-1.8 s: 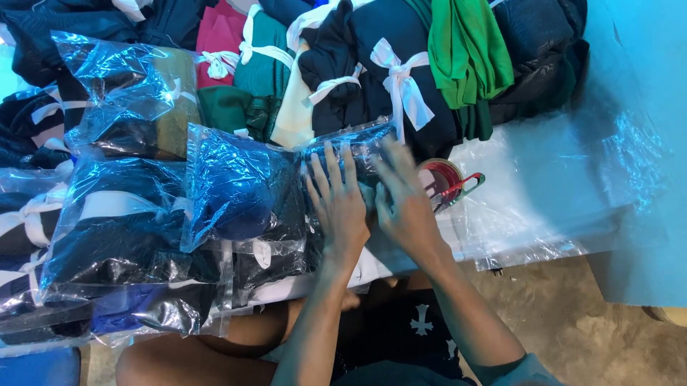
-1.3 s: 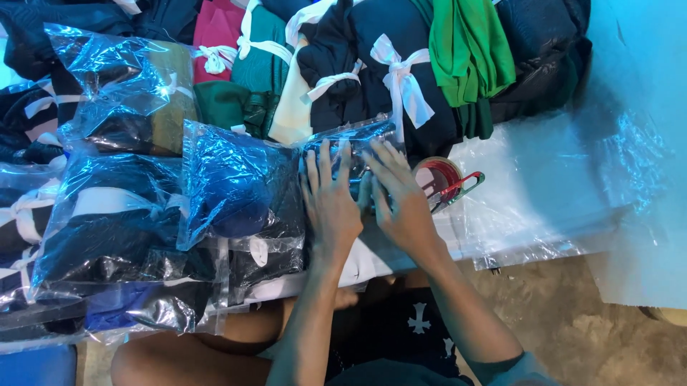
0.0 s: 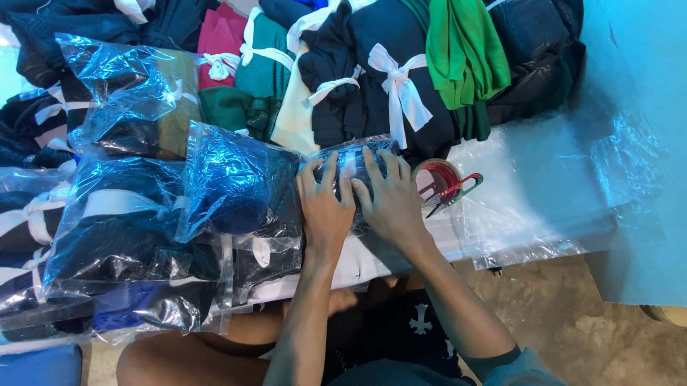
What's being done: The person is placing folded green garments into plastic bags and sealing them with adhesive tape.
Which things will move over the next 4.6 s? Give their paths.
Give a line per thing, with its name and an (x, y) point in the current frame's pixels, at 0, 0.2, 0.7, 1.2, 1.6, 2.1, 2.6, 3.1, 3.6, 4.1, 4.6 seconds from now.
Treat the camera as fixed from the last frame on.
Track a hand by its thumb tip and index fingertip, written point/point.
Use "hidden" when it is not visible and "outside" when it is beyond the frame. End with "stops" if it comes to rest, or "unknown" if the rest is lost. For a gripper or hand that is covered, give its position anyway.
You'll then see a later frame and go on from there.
clear plastic bag of dark green and black garments: (352, 180) (352, 181) (353, 180) (352, 178) (352, 179) (351, 182) (354, 182) (356, 180) (356, 182) (357, 193) (357, 193)
left hand: (343, 173)/(336, 154) (343, 172)/(339, 155) (344, 170)/(341, 149) (341, 171)/(339, 149) (343, 169)/(339, 148) (347, 170)/(340, 148) (356, 181)/(351, 157) (377, 180)/(364, 158) (367, 177)/(362, 157) (417, 171)/(416, 152) (425, 164)/(419, 156)
right hand: (357, 181)/(364, 152) (355, 181)/(364, 155) (356, 179)/(361, 150) (357, 180)/(361, 154) (355, 181)/(360, 155) (356, 179)/(359, 153) (358, 182)/(359, 154) (361, 181)/(356, 158) (368, 182)/(366, 146) (451, 199)/(430, 162) (438, 215)/(433, 197)

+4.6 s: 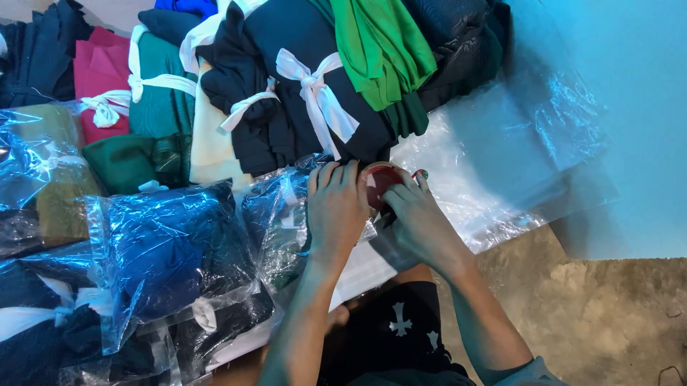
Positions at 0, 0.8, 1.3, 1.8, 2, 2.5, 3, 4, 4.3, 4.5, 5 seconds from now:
clear tape roll with red core: (381, 187) (354, 174) (279, 196) (268, 194) (270, 205) (270, 206) (272, 205) (282, 206) (285, 206) (285, 205) (279, 203)
red and green thread snips: (413, 184) (384, 194) (312, 212) (361, 171) (343, 183) (340, 192) (337, 187) (339, 166) (337, 158) (334, 158) (333, 172)
left hand: (366, 174)/(360, 164) (283, 166)/(297, 160) (263, 210)/(248, 188) (260, 209)/(260, 194) (243, 213)/(259, 196) (239, 213)/(286, 203) (240, 211)/(295, 209) (245, 207)/(288, 211) (246, 205)/(288, 214) (242, 203)/(284, 212) (243, 210)/(285, 219)
right hand: (393, 220)/(385, 201) (365, 208)/(370, 181) (291, 228)/(292, 202) (351, 168)/(333, 153) (316, 185)/(305, 169) (301, 199)/(299, 184) (306, 182)/(302, 182) (321, 161)/(311, 177) (321, 159)/(313, 168) (318, 157)/(310, 163) (310, 173)/(301, 164)

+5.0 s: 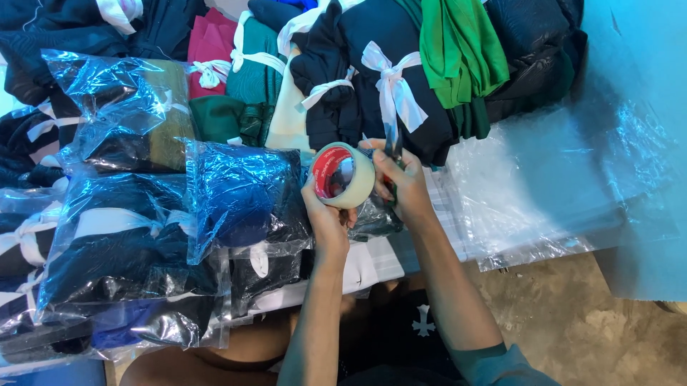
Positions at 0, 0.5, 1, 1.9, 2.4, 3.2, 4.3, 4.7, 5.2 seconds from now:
clear tape roll with red core: (342, 175) (345, 178) (350, 179) (351, 171) (362, 152) (361, 178) (353, 181) stops
red and green thread snips: (392, 159) (393, 164) (395, 161) (397, 167) (408, 160) (399, 167) (395, 162) (391, 159) (387, 154)
left hand: (309, 176)/(342, 193) (313, 174)/(347, 194) (318, 174)/(349, 197) (321, 176)/(358, 180) (365, 184)/(341, 163) (357, 173)/(366, 154) (340, 177)/(361, 150) (343, 176)/(365, 145) (341, 173)/(359, 141)
right hand: (376, 151)/(368, 144) (368, 152)/(365, 147) (374, 148)/(369, 146) (380, 156)/(370, 137) (391, 148)/(388, 133) (371, 164)/(366, 151) (377, 165)/(369, 147) (368, 162)/(363, 144) (365, 155)/(359, 141)

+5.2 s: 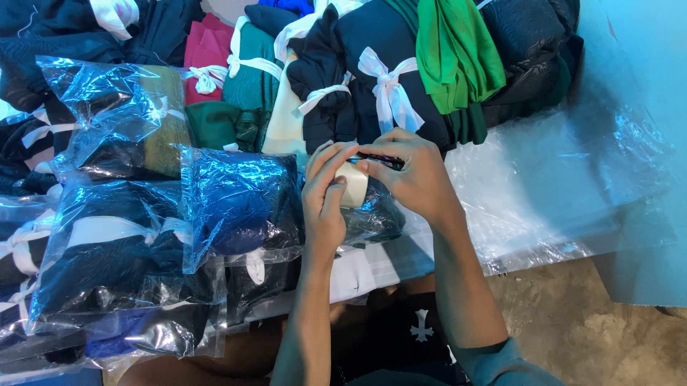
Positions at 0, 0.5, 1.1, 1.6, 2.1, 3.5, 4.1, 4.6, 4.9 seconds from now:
clear tape roll with red core: (348, 184) (347, 183) (344, 182) (344, 184) (345, 175) (431, 202) (445, 186) (439, 191) (433, 199)
red and green thread snips: (384, 161) (381, 156) (377, 156) (374, 159) (371, 157) (445, 191) (458, 172) (438, 180) (435, 193)
left hand: (337, 180)/(356, 147) (336, 177)/(353, 144) (336, 176)/(348, 141) (341, 174)/(349, 138) (347, 171)/(327, 138) (393, 190)/(382, 159) (399, 175)/(382, 142) (391, 175)/(382, 142) (375, 176)/(376, 146)
right hand: (362, 161)/(356, 147) (361, 155)/(353, 142) (355, 154)/(352, 145) (356, 151)/(349, 144) (365, 155)/(356, 137) (410, 195)/(429, 163) (411, 195)/(430, 165) (410, 207)/(438, 160) (412, 215)/(421, 166)

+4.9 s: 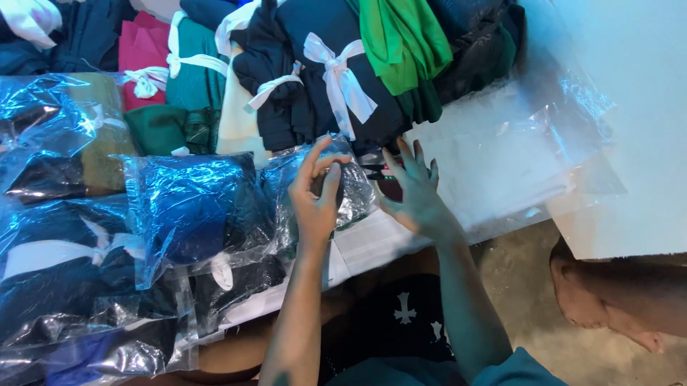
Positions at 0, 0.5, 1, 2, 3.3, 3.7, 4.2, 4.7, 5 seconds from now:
left hand: (332, 165)/(329, 135) (319, 163)/(332, 157) (294, 159)/(337, 161) (319, 180)/(314, 161) (323, 181)/(289, 158) (322, 183)/(286, 158) stops
right hand: (379, 200)/(382, 150) (366, 164)/(361, 146) (338, 147)/(333, 147) (360, 142)/(339, 142) (304, 139)/(298, 136) (301, 150)/(295, 146) (302, 162)/(297, 158) (305, 169)/(298, 159) (303, 163)/(296, 154)

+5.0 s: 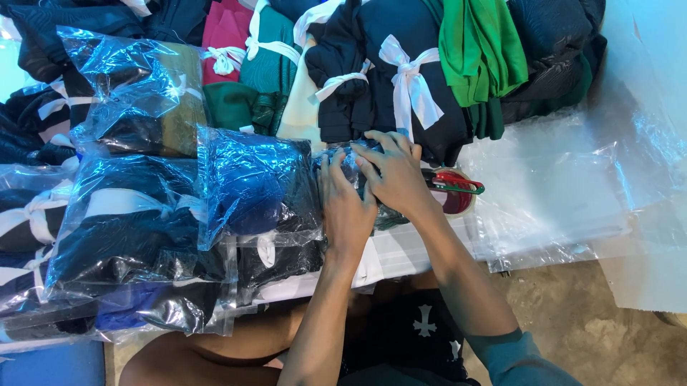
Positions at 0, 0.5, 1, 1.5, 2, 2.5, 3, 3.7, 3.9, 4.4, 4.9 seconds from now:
clear plastic bag of dark green and black garments: (363, 189) (364, 189) (365, 188) (364, 188) (364, 185) (366, 185) (369, 186) (399, 148) (374, 157) (348, 162) (371, 149)
left hand: (370, 182)/(343, 153) (368, 184)/(342, 151) (367, 185)/(342, 153) (353, 173)/(335, 154) (365, 173)/(344, 153) (361, 172)/(336, 151) (343, 179)/(326, 158) (367, 188)/(352, 165) (369, 200)/(349, 161) (372, 197)/(330, 172) (358, 178)/(322, 154)
right hand: (360, 158)/(353, 148) (365, 176)/(356, 171) (367, 176)/(362, 174) (407, 198)/(409, 184) (389, 188)/(403, 169) (388, 185)/(392, 166) (380, 191)/(415, 137) (393, 169)/(443, 138) (374, 199)/(385, 161) (396, 161)/(393, 135) (433, 143)/(430, 135)

